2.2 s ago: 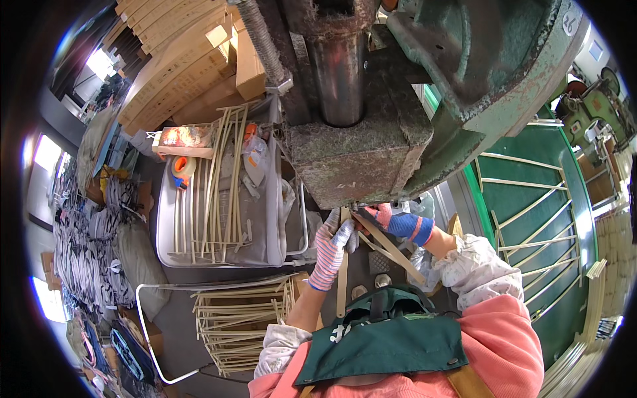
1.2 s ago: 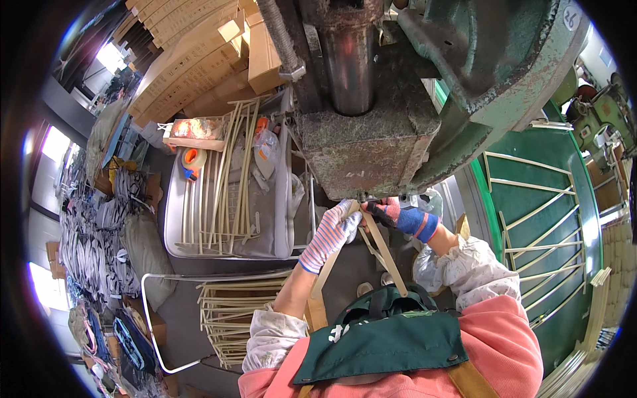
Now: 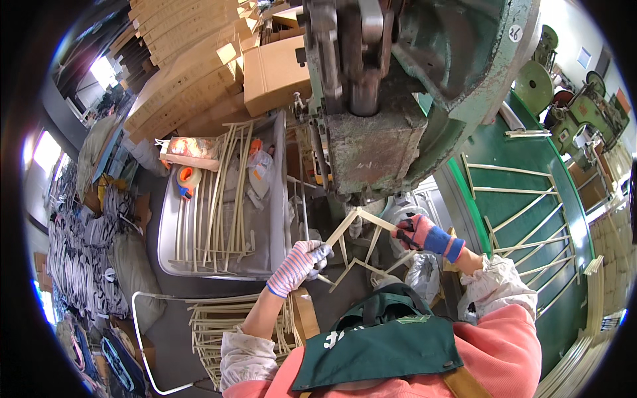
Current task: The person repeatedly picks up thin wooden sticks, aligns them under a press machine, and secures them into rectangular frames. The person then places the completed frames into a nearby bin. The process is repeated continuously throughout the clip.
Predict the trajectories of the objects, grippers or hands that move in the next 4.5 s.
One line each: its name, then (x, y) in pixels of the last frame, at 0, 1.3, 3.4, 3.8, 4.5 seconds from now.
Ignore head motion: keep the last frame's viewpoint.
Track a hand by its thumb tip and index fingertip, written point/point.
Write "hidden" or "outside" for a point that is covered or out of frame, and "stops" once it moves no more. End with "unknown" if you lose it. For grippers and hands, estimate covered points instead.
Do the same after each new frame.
cream hinged stick frame assembly: (360, 249) (369, 300) (243, 337) (264, 316) hidden
left hand: (328, 248)/(329, 257) (371, 347)/(360, 338) (247, 324)/(246, 330) (273, 327)/(264, 320) (453, 296)/(456, 284)
right hand: (393, 233)/(395, 241) (414, 283)/(418, 274) (295, 329)/(296, 323) (388, 309)/(390, 303) (490, 238)/(490, 237)

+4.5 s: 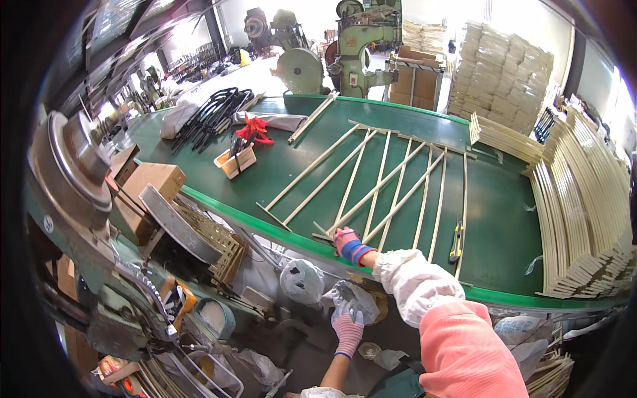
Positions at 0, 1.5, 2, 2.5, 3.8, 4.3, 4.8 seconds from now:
cream two-rung stick frame: (390, 191) (366, 148) (386, 132) (336, 238) (241, 381) outside outside
cream two-rung stick frame: (364, 181) (347, 132) (366, 124) (253, 234) (198, 372) (198, 372) (208, 370)
left hand: (358, 314)/(349, 304) (339, 249)/(321, 235) (327, 272)/(301, 258) (384, 335)/(346, 329) (218, 346)/(222, 348) (213, 370)/(214, 363) (206, 395)/(213, 393)
right hand: (341, 239)/(342, 237) (435, 111)/(436, 98) (417, 12)/outside (270, 60)/(252, 30) (230, 317)/(232, 314) (230, 317)/(230, 315) (200, 331)/(196, 330)

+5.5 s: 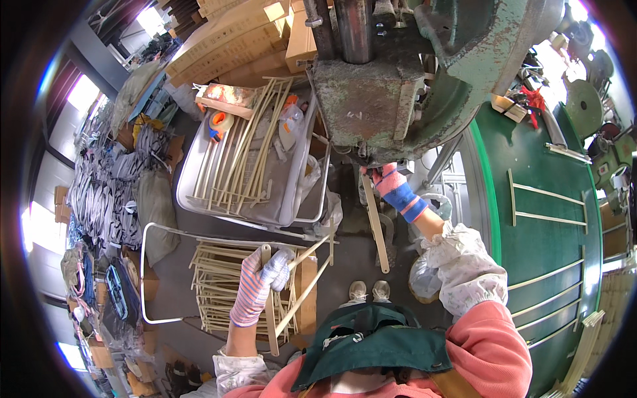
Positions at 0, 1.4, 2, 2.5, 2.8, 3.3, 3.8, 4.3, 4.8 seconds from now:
cream two-rung stick frame: (291, 287) (298, 320) (328, 230) (344, 218) (338, 212) (344, 206) (334, 203) (336, 199) (264, 287)
cream two-rung stick frame: (375, 221) (387, 208) (384, 198) (386, 205) (388, 209) (388, 215) (392, 211) (388, 206) (269, 229)
left hand: (282, 252)/(291, 258) (209, 372)/(197, 365) (311, 199)/(323, 209) (362, 191)/(361, 205) (360, 187)/(356, 205) (339, 210)/(341, 218) (331, 200)/(330, 210) (330, 196)/(330, 204) (124, 225)/(129, 223)
right hand: (372, 172)/(366, 157) (377, 273)/(376, 272) (399, 221)/(397, 195) (401, 217)/(387, 192) (397, 207)/(384, 175) (390, 210)/(381, 178) (404, 208)/(400, 212) (400, 207)/(397, 212) (437, 240)/(429, 226)

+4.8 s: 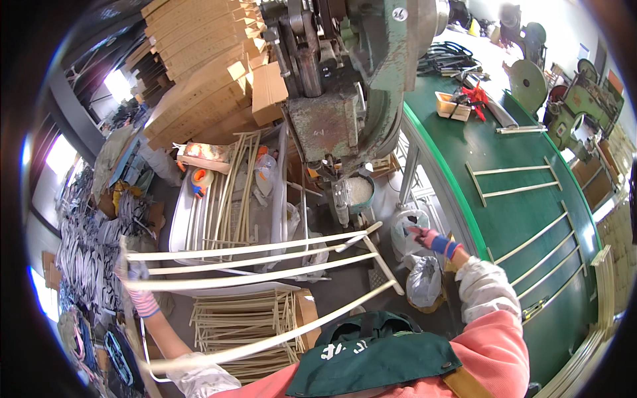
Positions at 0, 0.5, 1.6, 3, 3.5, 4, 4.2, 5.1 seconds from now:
cream two-rung stick frame: (269, 308) (327, 300) (348, 236) (345, 244) (337, 236) (331, 234) (330, 234) (319, 233)
cream two-rung stick frame: (264, 257) (338, 270) (374, 231) (371, 242) (370, 242) (380, 245) (378, 244) (371, 242)
left hand: (131, 258)/(134, 259) (282, 348)/(282, 349) (352, 203)/(351, 211) (344, 213)/(342, 207) (339, 205)/(336, 192) (338, 203)/(340, 203) stops
right hand: (417, 240)/(406, 230) (416, 237)/(407, 240) (367, 215)/(360, 213) (350, 204)/(347, 197) (346, 202)/(345, 200) (356, 213)/(349, 218) (359, 207)/(350, 210) (350, 201)/(342, 205)

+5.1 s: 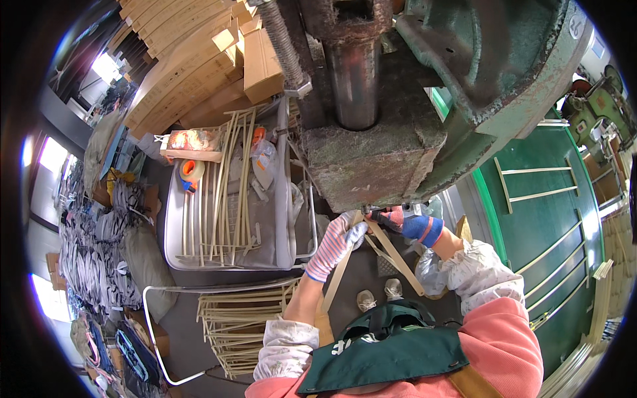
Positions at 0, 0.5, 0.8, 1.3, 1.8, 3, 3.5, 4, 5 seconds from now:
cream two-rung stick frame: (339, 265) (345, 245) (342, 241) (338, 245) (335, 257) (266, 245) (529, 326) (404, 316) (162, 368)
cream two-rung stick frame: (393, 257) (385, 253) (382, 240) (391, 239) (393, 249) (471, 324) outside outside hidden
left hand: (364, 225)/(366, 223) (345, 264)/(339, 250) (329, 257)/(334, 267) (324, 252)/(325, 264) (324, 280)/(309, 276) outside/(280, 390) outside outside outside/(329, 395)
right hand: (373, 215)/(362, 216) (383, 251)/(383, 231) (396, 241)/(393, 250) (406, 230)/(408, 240) (417, 258)/(419, 256) (601, 184)/(598, 182) (608, 249)/(601, 244) (454, 379)/(442, 348) outside

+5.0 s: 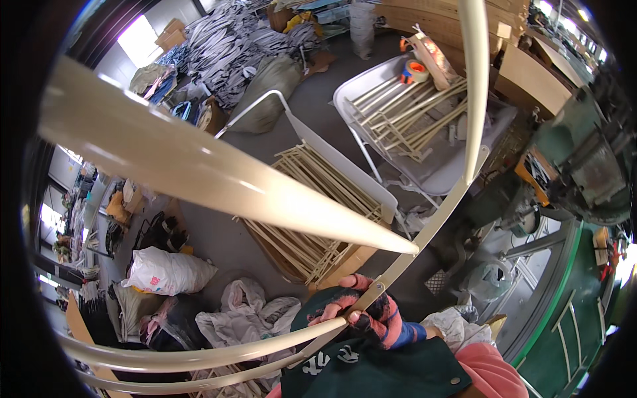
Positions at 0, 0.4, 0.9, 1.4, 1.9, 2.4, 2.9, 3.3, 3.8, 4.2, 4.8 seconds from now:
cream two-rung stick frame: (289, 114) (225, 133) (200, 129) (191, 149) (303, 229) (365, 224) (298, 221) (284, 220) (286, 238) hidden hidden
cream two-rung stick frame: (179, 373) (153, 320) (146, 280) (240, 217) (380, 224) (368, 211) (313, 209) (293, 209) (295, 228) hidden hidden
left hand: (357, 320)/(362, 309) (331, 290)/(336, 276) (109, 281)/(102, 271) (151, 183)/(123, 165) (279, 226)/(276, 227) (376, 262)/(347, 230) (320, 219)/(308, 220) (283, 231)/(283, 230) (285, 251)/(286, 249) (299, 253)/(301, 245) (413, 266)/(413, 262)
right hand: (359, 319)/(344, 281) (299, 277)/(291, 249) (300, 239)/(297, 220) (345, 197)/(337, 178) (384, 198)/(384, 196) (432, 292)/(441, 223) (385, 271)/(381, 262) (321, 271)/(324, 271) (319, 294)/(321, 293) (354, 292)/(354, 290) (489, 377)/(497, 383)

